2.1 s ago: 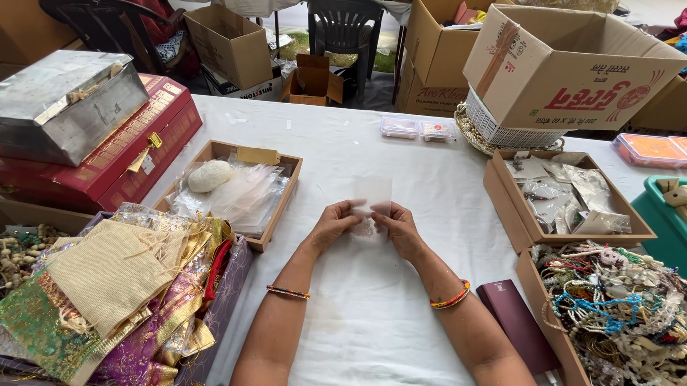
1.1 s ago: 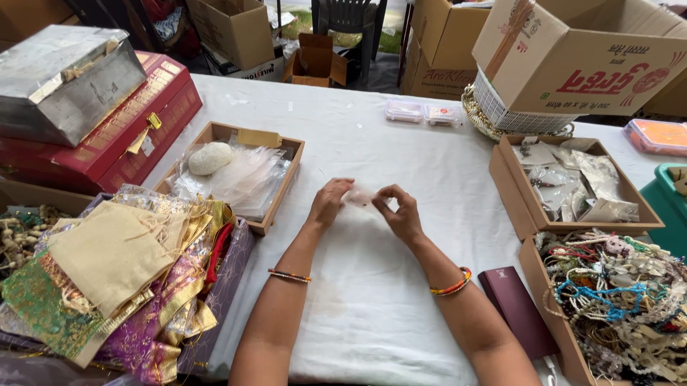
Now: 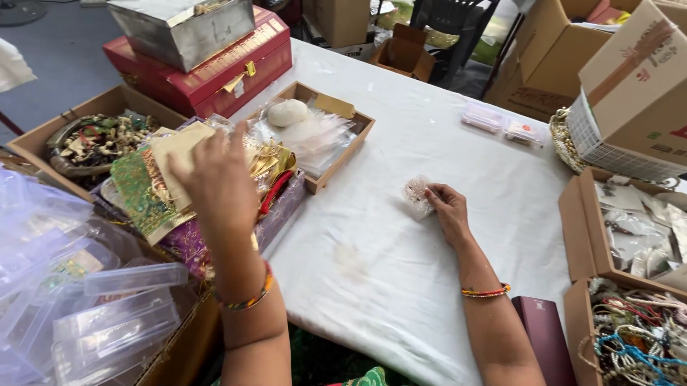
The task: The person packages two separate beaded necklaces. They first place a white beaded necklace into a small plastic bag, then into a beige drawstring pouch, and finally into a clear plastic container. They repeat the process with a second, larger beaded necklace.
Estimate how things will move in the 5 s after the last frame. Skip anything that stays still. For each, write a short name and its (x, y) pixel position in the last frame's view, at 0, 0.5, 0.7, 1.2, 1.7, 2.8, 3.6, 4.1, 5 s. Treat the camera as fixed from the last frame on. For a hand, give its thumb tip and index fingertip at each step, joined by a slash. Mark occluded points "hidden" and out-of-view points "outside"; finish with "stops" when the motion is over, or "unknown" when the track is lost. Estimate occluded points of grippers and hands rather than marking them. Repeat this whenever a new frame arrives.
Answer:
small plastic bag with white beaded necklace: (419, 197) (421, 200) (430, 192) (444, 176) (422, 202) (422, 197) hidden hidden hidden
beige drawstring pouch: (182, 153) (199, 146) (317, 94) (400, 160) (413, 163) (410, 157) (415, 165) (424, 177) (428, 174)
left hand: (235, 163)/(238, 124) (200, 152)/(203, 150) (358, 143)/(346, 133) (400, 184)/(413, 182) (408, 180)/(420, 173) (419, 175)/(414, 164) (419, 188)/(420, 183) (429, 197)/(428, 187) (419, 183)/(387, 141)
right hand: (427, 190)/(423, 186) (430, 191)/(426, 187) (440, 189)/(439, 184) (458, 176)/(456, 172) (432, 194)/(429, 187) (436, 185)/(451, 177) (429, 192)/(435, 177) (433, 191)/(438, 187) (440, 199)/(441, 175)

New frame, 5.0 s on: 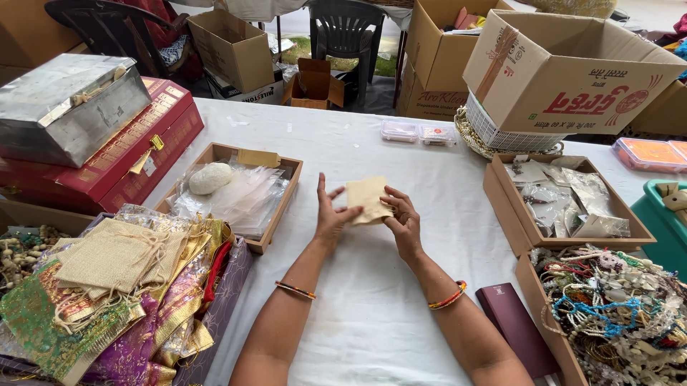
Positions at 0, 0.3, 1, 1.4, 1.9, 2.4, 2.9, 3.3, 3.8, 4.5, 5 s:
beige drawstring pouch: (368, 200) (369, 204) (370, 215) (372, 214) (374, 215) (369, 220) (369, 215) (369, 216) (367, 219) (368, 225) (366, 230)
left hand: (363, 211)/(322, 178) (364, 211)/(355, 182) (361, 205)/(364, 200) (361, 205)/(367, 204) (368, 210)/(368, 205) (364, 217)/(366, 207) (365, 216)/(363, 205) (354, 205)/(346, 195) (355, 204)/(358, 204) (358, 210)/(357, 204) (354, 217)/(355, 214)
right hand: (386, 219)/(380, 198) (389, 204)/(390, 197) (377, 212)/(373, 209) (379, 210)/(375, 203) (375, 217)/(372, 211) (372, 219)/(369, 214) (376, 212)/(375, 206) (384, 204)/(394, 202) (380, 210)/(376, 204) (380, 211)/(382, 208) (384, 226)/(379, 227)

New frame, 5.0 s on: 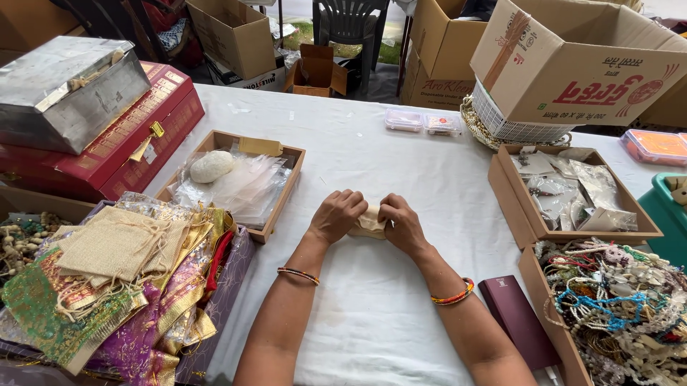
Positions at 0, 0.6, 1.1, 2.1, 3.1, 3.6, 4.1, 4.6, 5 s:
beige drawstring pouch: (369, 222) (371, 222) (375, 224) (364, 215) (366, 227) (366, 224) (369, 223) (402, 188) (413, 182)
clear plastic container with red sticker: hidden hidden hidden hidden hidden hidden (125, 366) (364, 189) (358, 193)
left hand: (358, 209)/(359, 205) (361, 230)/(359, 217) (362, 233)/(367, 225) (358, 188)/(354, 182) (352, 200)/(354, 184) (169, 356)/(121, 323) (174, 377)/(165, 350) (358, 196)/(363, 180) (361, 209)/(340, 180)
right hand: (388, 218)/(382, 219) (387, 226)/(386, 222) (384, 234)/(385, 226) (370, 204)/(365, 198) (367, 204)/(364, 209) (368, 205)/(373, 217) (372, 204)/(373, 214) (417, 178)/(408, 189) (431, 176)/(420, 181)

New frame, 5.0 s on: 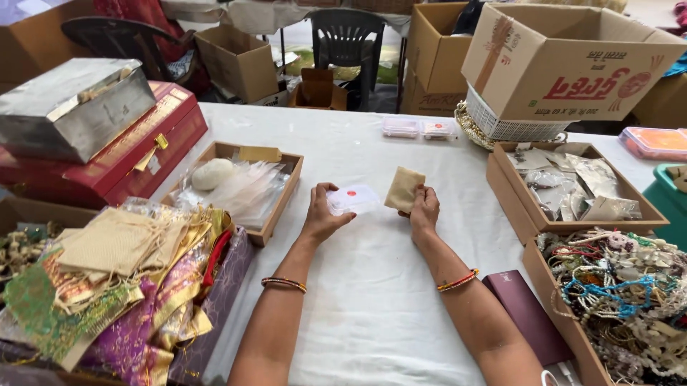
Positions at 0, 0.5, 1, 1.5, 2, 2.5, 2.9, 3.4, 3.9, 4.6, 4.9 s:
beige drawstring pouch: (405, 190) (394, 190) (360, 225) (362, 229) hidden hidden hidden hidden hidden hidden hidden
clear plastic container with red sticker: (352, 199) (347, 218) (352, 222) (346, 226) (347, 230) (340, 212) (362, 188) (415, 148) (421, 123) (428, 105) (429, 107)
left hand: (354, 215)/(334, 188) (344, 188)/(327, 195) (347, 198)/(338, 197) (353, 217)/(330, 171) (359, 240)/(355, 215) (355, 219)/(345, 193) (369, 229)/(359, 208) stops
right hand: (422, 183)/(411, 189) (411, 193)/(411, 185) (368, 213)/(365, 209) (361, 218)/(393, 174) (365, 242)/(367, 217) (368, 213)/(369, 195) (398, 200)/(403, 177) (425, 167)/(440, 151) (431, 145)/(443, 144) (432, 126)/(452, 128) (444, 121)/(459, 130)

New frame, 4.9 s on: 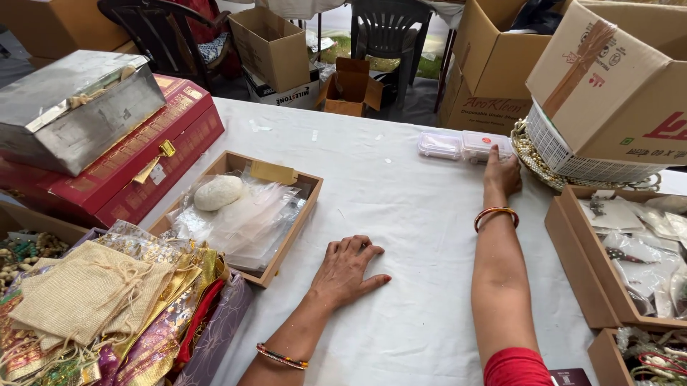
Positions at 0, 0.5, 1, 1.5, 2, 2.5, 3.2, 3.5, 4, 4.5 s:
clear plastic container with red sticker: (486, 144) (471, 140) (474, 140) (487, 166) stops
larger pale beaded necklace: hidden hidden hidden hidden hidden hidden outside outside (398, 279) (395, 282)
left hand: (390, 281)/(380, 253) (390, 280)/(380, 252) (390, 279)/(380, 251) (388, 276)/(379, 246) (380, 265)/(371, 243) (384, 272)/(379, 252) (391, 276)/(388, 256) (394, 275)/(390, 255) (375, 229)/(390, 228) (382, 248)/(382, 241)
right hand: (494, 144)/(511, 156) (468, 142)/(489, 134) (453, 154)/(471, 140) (464, 163)/(472, 158) (604, 200)/(620, 175) outside outside outside (446, 236)/(446, 223) (419, 262)/(423, 251)

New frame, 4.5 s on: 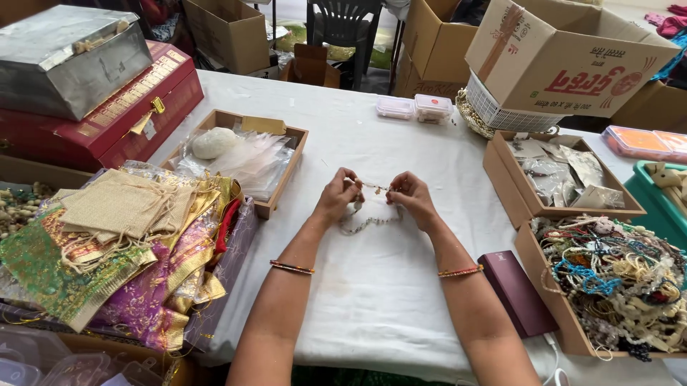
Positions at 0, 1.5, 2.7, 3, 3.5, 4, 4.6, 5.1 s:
larger pale beaded necklace: (370, 209) (376, 187) (373, 191) (372, 191) (374, 190) (374, 189) (373, 187) (371, 192)
left hand: (359, 183)/(358, 179) (351, 182)/(354, 169) (381, 189)/(377, 186) (385, 192)/(380, 187) (382, 188)/(382, 180) (379, 189)/(381, 178) (381, 188)/(380, 186) (365, 177)/(362, 182)
right hand: (388, 195)/(390, 187) (407, 191)/(395, 178) (388, 187)/(389, 185) (387, 185)/(389, 184) (385, 184)/(385, 179) (381, 188)/(382, 183) (380, 188)/(384, 188) (376, 191)/(387, 193)

